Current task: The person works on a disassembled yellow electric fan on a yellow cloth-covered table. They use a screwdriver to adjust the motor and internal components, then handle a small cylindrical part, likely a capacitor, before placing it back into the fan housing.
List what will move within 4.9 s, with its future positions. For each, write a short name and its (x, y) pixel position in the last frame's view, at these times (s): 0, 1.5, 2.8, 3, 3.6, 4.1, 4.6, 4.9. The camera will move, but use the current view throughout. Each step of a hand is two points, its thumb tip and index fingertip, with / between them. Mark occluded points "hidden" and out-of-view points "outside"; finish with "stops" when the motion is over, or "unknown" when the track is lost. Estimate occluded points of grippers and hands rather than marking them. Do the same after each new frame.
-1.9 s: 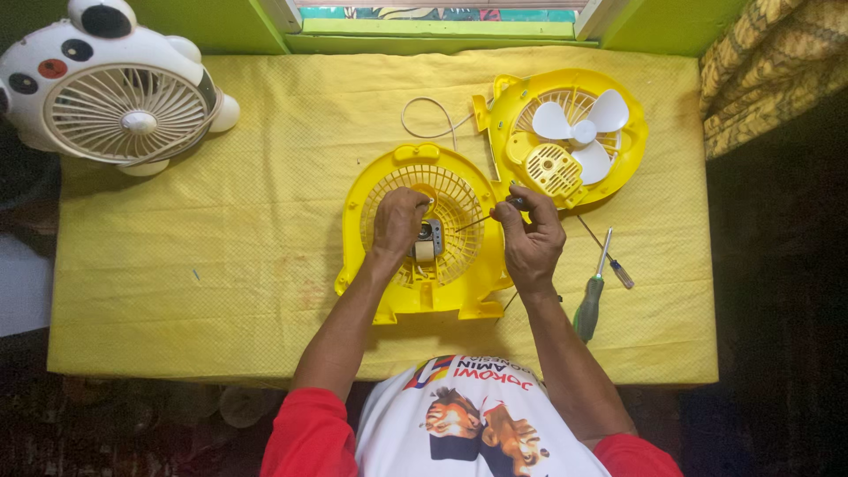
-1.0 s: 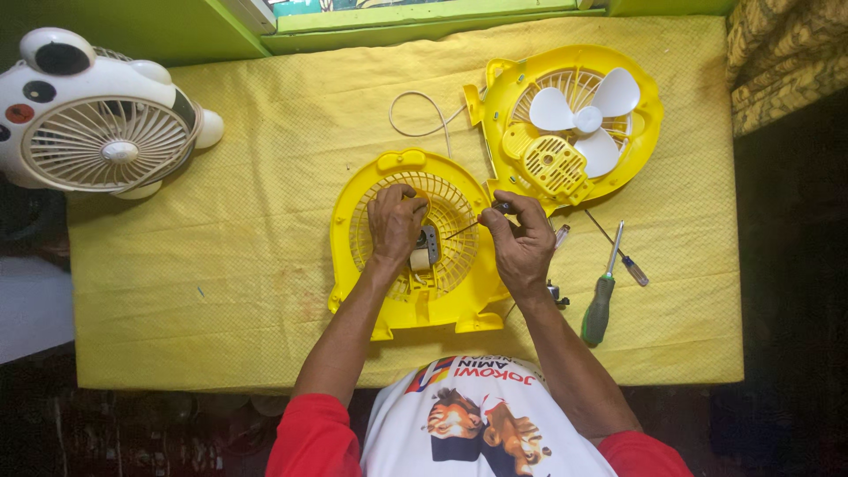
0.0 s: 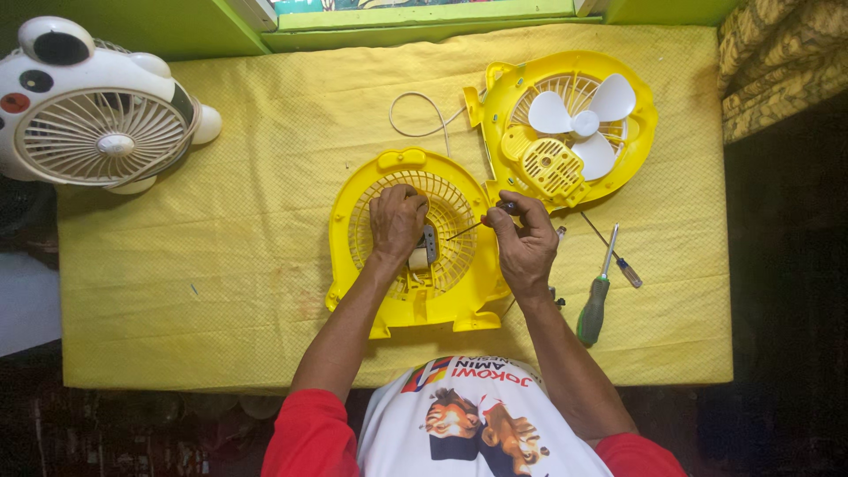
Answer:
small screwdriver with dark red handle: (484, 220) (487, 221) (492, 220) (492, 220) (494, 220) (488, 212) (454, 199) (453, 199)
left hand: (426, 207)/(424, 202) (423, 209)/(420, 178) stops
right hand: (492, 213)/(501, 195) (497, 212)/(504, 195) (501, 211)/(509, 194) (502, 211)/(510, 194) (505, 210)/(513, 193) (497, 204)/(504, 186) (460, 200)/(464, 182) (458, 202)/(461, 185)

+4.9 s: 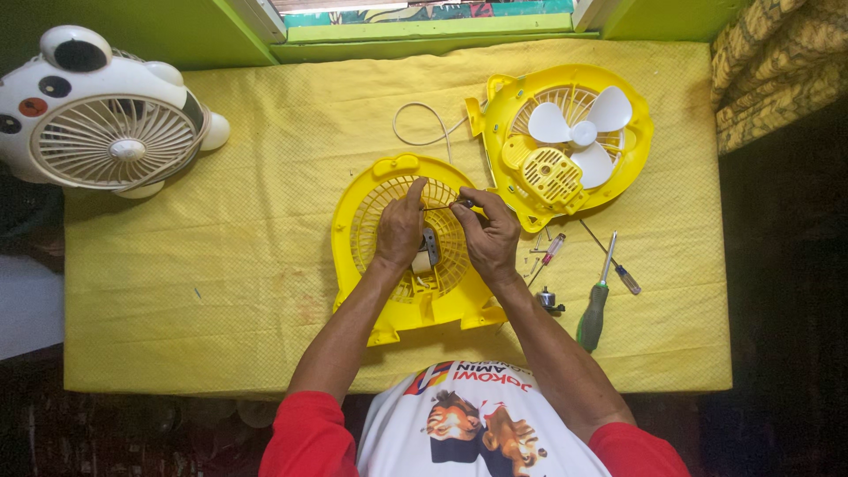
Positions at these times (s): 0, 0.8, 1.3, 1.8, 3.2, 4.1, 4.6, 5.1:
small screwdriver with dark red handle: (453, 204) (453, 205) (449, 203) (447, 205) (432, 208) (427, 206) (420, 211) (419, 209)
right hand: (457, 207)/(461, 190) (458, 209)/(460, 192) (452, 206)/(454, 189) (453, 206)/(457, 188) (438, 207)/(436, 189) (434, 206)/(428, 183) (426, 208)/(418, 186) (425, 206)/(420, 184)

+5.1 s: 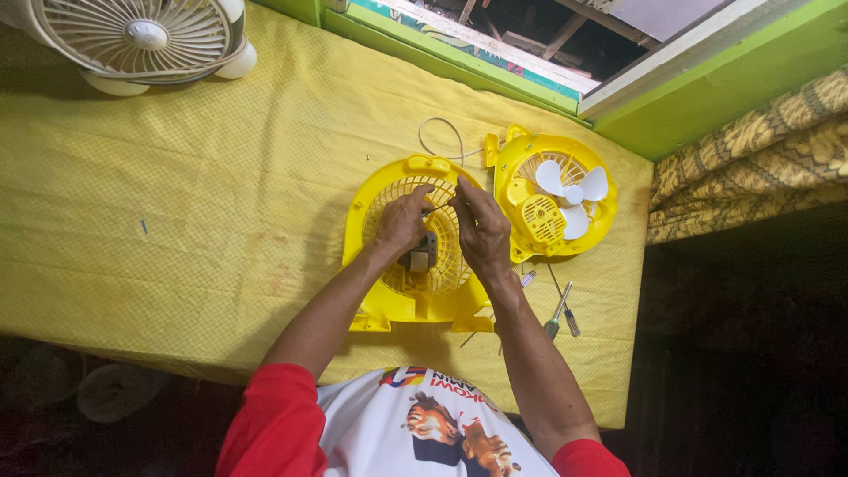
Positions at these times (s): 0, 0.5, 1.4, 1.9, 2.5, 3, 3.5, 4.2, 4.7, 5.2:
left hand: (425, 221)/(429, 188) (417, 217)/(430, 188) (418, 218)/(434, 190) (419, 218)/(432, 188) (417, 216)/(432, 187) (417, 218)/(433, 189) (409, 210)/(420, 188) stops

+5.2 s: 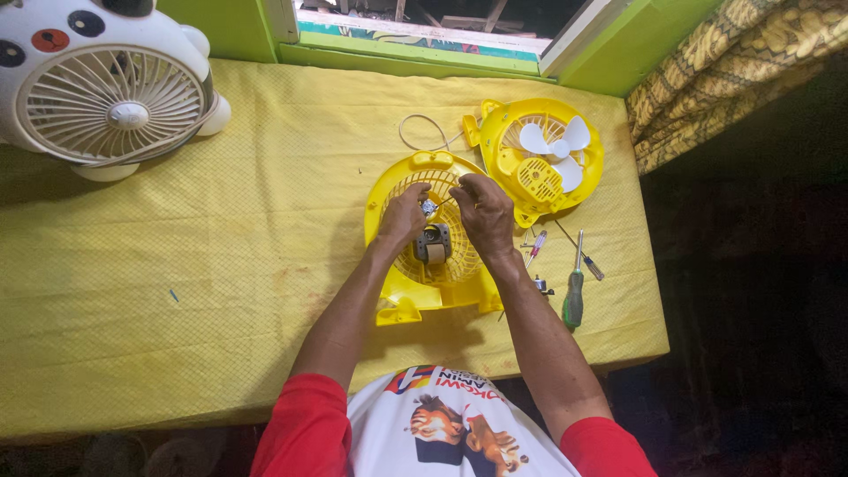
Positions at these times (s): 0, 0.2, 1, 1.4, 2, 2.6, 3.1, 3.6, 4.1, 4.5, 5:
small screwdriver with dark red handle: (452, 196) (457, 198) (528, 226) (519, 238) (509, 229) (513, 226) (511, 225) (506, 232) (550, 246) (581, 271) (578, 277)
left hand: (414, 207)/(427, 185) (415, 205)/(427, 186) (445, 259)/(450, 227) (440, 268)/(451, 212) (435, 261)/(450, 205) (440, 254)/(452, 205) (435, 251)/(450, 197) (418, 242)/(414, 196) (488, 249)/(483, 240) (533, 256)/(534, 248) (543, 260)/(546, 242)
right hand: (453, 189)/(462, 181) (458, 190)/(467, 179) (537, 234)/(541, 226) (524, 244)/(528, 238) (509, 237)/(516, 228) (519, 234)/(525, 226) (516, 233)/(521, 226) (513, 239)/(518, 230) (561, 259)/(566, 251) (588, 281)/(596, 275) (588, 284)/(590, 277)

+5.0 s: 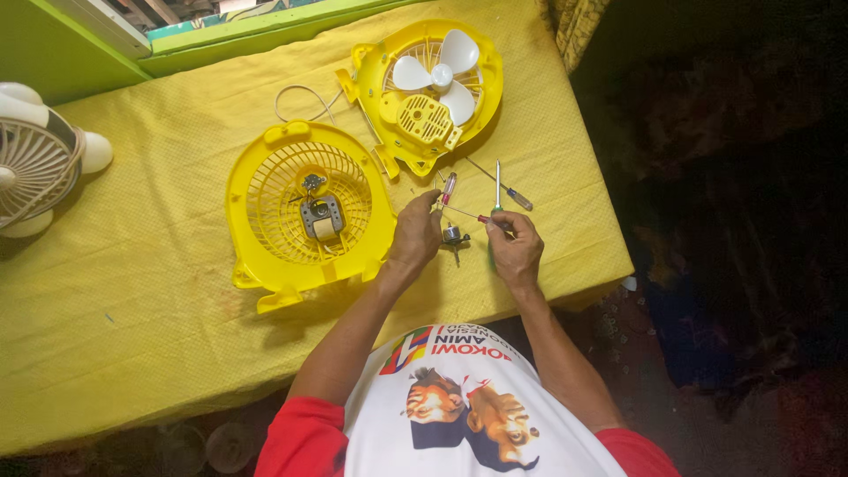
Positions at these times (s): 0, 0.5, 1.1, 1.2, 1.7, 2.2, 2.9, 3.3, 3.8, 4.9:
long thin metal screw: hidden hidden hidden hidden hidden hidden hidden hidden (476, 219) (330, 209)
left hand: (436, 211)/(436, 191) (445, 217)/(439, 193) (434, 205)/(424, 180) (433, 204)/(421, 179) (423, 210)/(413, 180) (422, 212)/(413, 183) (438, 216)/(422, 181) (436, 215)/(420, 181) (472, 222)/(453, 193) (298, 232)/(278, 191)
right hand: (492, 223)/(494, 215) (485, 225)/(487, 223) (481, 226)/(485, 227) (482, 228)/(485, 226) (481, 227)/(482, 227) (500, 221)/(497, 218) (481, 233)/(486, 232) (482, 232)/(485, 231) (484, 220)/(480, 211) (333, 209)/(333, 202)

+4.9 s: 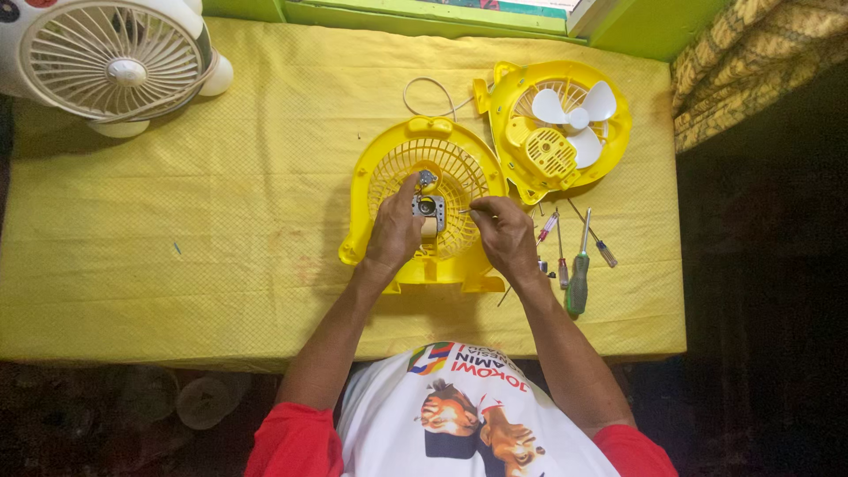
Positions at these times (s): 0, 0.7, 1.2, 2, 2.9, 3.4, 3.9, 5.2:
cylindrical motor rotor with shaft and black bracket: (545, 269) (545, 269) (545, 269) (545, 269) (545, 269) (547, 269) (547, 271) (579, 266)
long thin metal screw: (469, 211) (471, 196) (545, 214) (567, 244) hidden hidden hidden hidden
left hand: (417, 220)/(412, 174) (421, 229)/(425, 173) (470, 221)/(471, 185) (552, 259)/(543, 221) (538, 261)/(537, 226) (548, 282)/(557, 243) (552, 287)/(560, 248) (585, 286)/(579, 263)
right hand: (474, 212)/(473, 204) (481, 198)/(481, 191) (554, 221)/(555, 215) (573, 247)/(569, 244) (612, 240)/(609, 232) (575, 284)/(577, 271) (576, 280)/(579, 270) (619, 269)/(613, 264)

